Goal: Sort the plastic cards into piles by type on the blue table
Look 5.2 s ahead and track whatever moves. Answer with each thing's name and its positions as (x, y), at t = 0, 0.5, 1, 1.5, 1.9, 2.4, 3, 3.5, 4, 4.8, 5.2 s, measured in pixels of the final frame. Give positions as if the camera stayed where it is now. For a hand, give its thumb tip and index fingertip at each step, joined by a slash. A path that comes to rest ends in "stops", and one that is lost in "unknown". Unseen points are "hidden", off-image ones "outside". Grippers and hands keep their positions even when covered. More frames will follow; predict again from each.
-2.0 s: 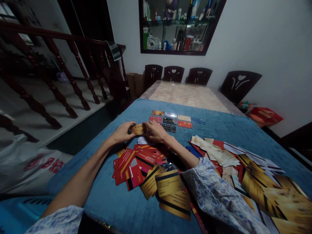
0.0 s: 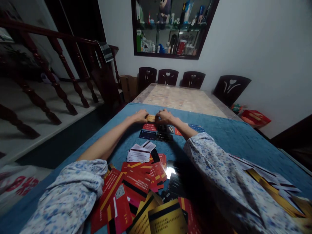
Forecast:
pale lavender card: (139, 153) (139, 153) (139, 153) (139, 153) (139, 153) (139, 153) (138, 152) (138, 152) (139, 150) (141, 147) (143, 145)
right hand: (157, 123)/(156, 120) (157, 122)/(157, 121) (157, 122)/(157, 120) (157, 122)/(157, 119) (157, 127)/(154, 123) (152, 139)/(149, 137) (141, 163)/(141, 153) (143, 163)/(141, 156) (143, 163)/(141, 158) (145, 152)/(142, 152) (148, 148)/(146, 147)

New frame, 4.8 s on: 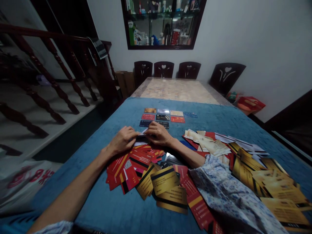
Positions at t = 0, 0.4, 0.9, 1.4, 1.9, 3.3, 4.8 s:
pale lavender card: (141, 134) (143, 132) (140, 130) (141, 132) (141, 132) (141, 128) (157, 118)
left hand: (135, 138)/(141, 137) (136, 133)/(139, 133) (137, 134)/(138, 132) (134, 131)/(136, 130) (133, 133)/(138, 129) (136, 134)/(139, 124) (151, 122)/(155, 117)
right hand: (145, 136)/(143, 137) (147, 134)/(146, 133) (146, 133)/(145, 134) (147, 128)/(146, 130) (149, 132)/(143, 127) (148, 133)/(145, 122) (163, 124)/(162, 117)

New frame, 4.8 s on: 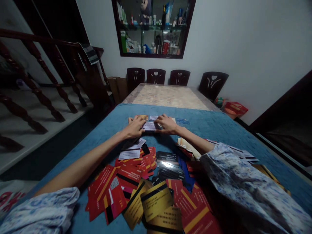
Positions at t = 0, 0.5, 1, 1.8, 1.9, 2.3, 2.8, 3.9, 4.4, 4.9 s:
pale lavender card: (149, 126) (154, 119) stops
black card with light lettering: (167, 157) (167, 157) (167, 157) (167, 157) (167, 157) (167, 157) (167, 157) (166, 150) (164, 148) (163, 146)
left hand: (143, 131)/(147, 125) (149, 123)/(151, 120) (150, 120)/(151, 119) (151, 121)/(151, 120) (151, 121)/(152, 120) (149, 120)/(151, 120) (150, 119)/(154, 117) (155, 157)/(166, 161) (160, 154)/(165, 153) (160, 152)/(161, 150)
right hand: (156, 132)/(154, 124) (160, 124)/(158, 118) (160, 120)/(159, 117) (160, 121)/(159, 118) (160, 121)/(159, 118) (160, 121)/(159, 118) (162, 120)/(160, 117) (171, 148)/(169, 151) (169, 152)/(167, 151) (170, 153)/(166, 149)

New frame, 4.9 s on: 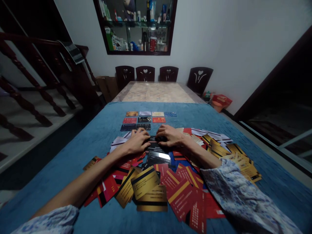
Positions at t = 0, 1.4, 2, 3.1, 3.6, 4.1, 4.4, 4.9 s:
black card with light lettering: (153, 139) (151, 133) (149, 132) (143, 126) stops
left hand: (149, 144)/(150, 142) (144, 137)/(151, 130) (144, 137)/(148, 126) (138, 131)/(141, 125) (138, 131)/(140, 125) (139, 131)/(141, 125) (139, 131)/(141, 125) (139, 130)/(140, 128)
right hand: (159, 144)/(155, 141) (158, 138)/(151, 128) (156, 137)/(151, 126) (147, 132)/(148, 125) (146, 132)/(147, 125) (150, 130)/(147, 127) stops

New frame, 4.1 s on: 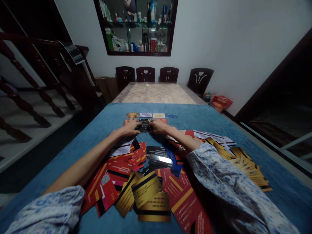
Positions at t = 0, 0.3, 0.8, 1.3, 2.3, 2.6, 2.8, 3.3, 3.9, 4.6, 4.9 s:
black card with cream back: hidden hidden hidden hidden hidden (185, 138) (185, 138) (186, 139) (184, 137) (184, 132) (184, 132)
left hand: (139, 133)/(142, 127) (139, 133)/(141, 127) (139, 132)/(140, 129) (139, 132)/(141, 129) (148, 134)/(153, 131) (164, 137)/(168, 134) (177, 142)/(182, 139) (178, 145)/(182, 147) (183, 146)/(179, 146) (177, 136)/(181, 138) (176, 136)/(183, 134)
right hand: (151, 132)/(147, 129) (151, 131)/(147, 128) (151, 131)/(147, 129) (151, 131)/(146, 129) (175, 132)/(170, 130) (189, 133)/(183, 131) (194, 138)/(190, 137) (190, 143)/(186, 139) (188, 147)/(185, 141) (193, 136)/(186, 133) (192, 136)/(185, 131)

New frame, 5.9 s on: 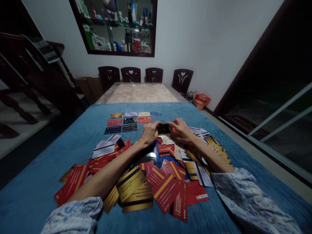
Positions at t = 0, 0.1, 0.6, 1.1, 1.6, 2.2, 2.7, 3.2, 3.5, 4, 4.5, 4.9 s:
black card with cream back: (164, 129) (165, 129) (165, 130) (163, 131) (160, 130) (142, 124) (132, 120) (130, 120) (130, 120) (130, 120) (133, 120) hidden
left hand: (155, 130)/(161, 124) (155, 130)/(161, 124) (157, 135)/(161, 125) (158, 136)/(159, 130) (153, 135)/(155, 130) (135, 129)/(138, 124) (125, 124)/(129, 120) (124, 124)/(127, 122) (124, 125)/(127, 122) (123, 125)/(126, 123) (128, 122)/(131, 120) (140, 124)/(144, 122)
right hand: (171, 133)/(165, 123) (171, 133)/(165, 123) (170, 135)/(165, 125) (169, 135)/(166, 127) (165, 135)/(162, 127) (148, 129)/(147, 124) (138, 123)/(138, 119) (136, 124)/(135, 120) (136, 124)/(136, 121) (136, 123)/(137, 121) (144, 121)/(143, 120) (159, 122)/(156, 120)

